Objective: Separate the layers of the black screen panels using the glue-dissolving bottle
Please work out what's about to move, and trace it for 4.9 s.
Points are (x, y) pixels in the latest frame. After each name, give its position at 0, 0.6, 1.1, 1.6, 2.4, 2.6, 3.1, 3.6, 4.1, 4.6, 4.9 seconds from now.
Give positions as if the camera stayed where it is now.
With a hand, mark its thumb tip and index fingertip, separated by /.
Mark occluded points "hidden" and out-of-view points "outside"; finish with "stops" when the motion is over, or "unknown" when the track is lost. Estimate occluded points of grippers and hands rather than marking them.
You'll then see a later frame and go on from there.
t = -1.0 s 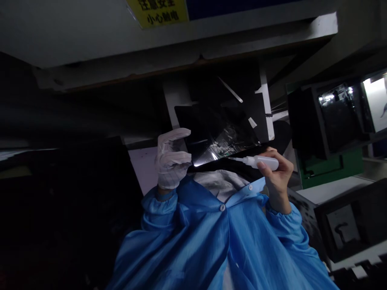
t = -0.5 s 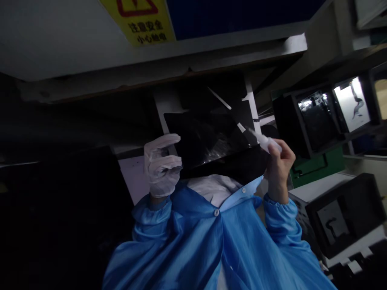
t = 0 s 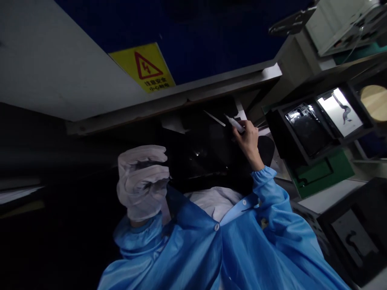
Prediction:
black screen panel: (195, 157) (210, 171) (223, 172) (248, 168) (246, 173) (245, 172) (243, 173) (244, 172) (244, 171) (245, 171) (248, 171)
left hand: (170, 173)/(165, 174) (204, 183)/(203, 184) (217, 172)/(208, 190) (235, 169)/(240, 176) (232, 167)/(241, 174) (230, 167)/(241, 173) (230, 169)/(240, 175) (233, 166)/(244, 177) (235, 166)/(246, 177) (230, 166)/(244, 174) (231, 167)/(246, 174)
right hand: (232, 127)/(235, 124) (212, 137)/(212, 126) (209, 136)/(211, 123) (258, 154)/(259, 151) (254, 181)/(253, 184) (250, 181)/(249, 183) (245, 180)/(245, 184) (249, 178)/(244, 182) (250, 175)/(246, 180) (251, 180)/(247, 180) (254, 184)/(254, 183)

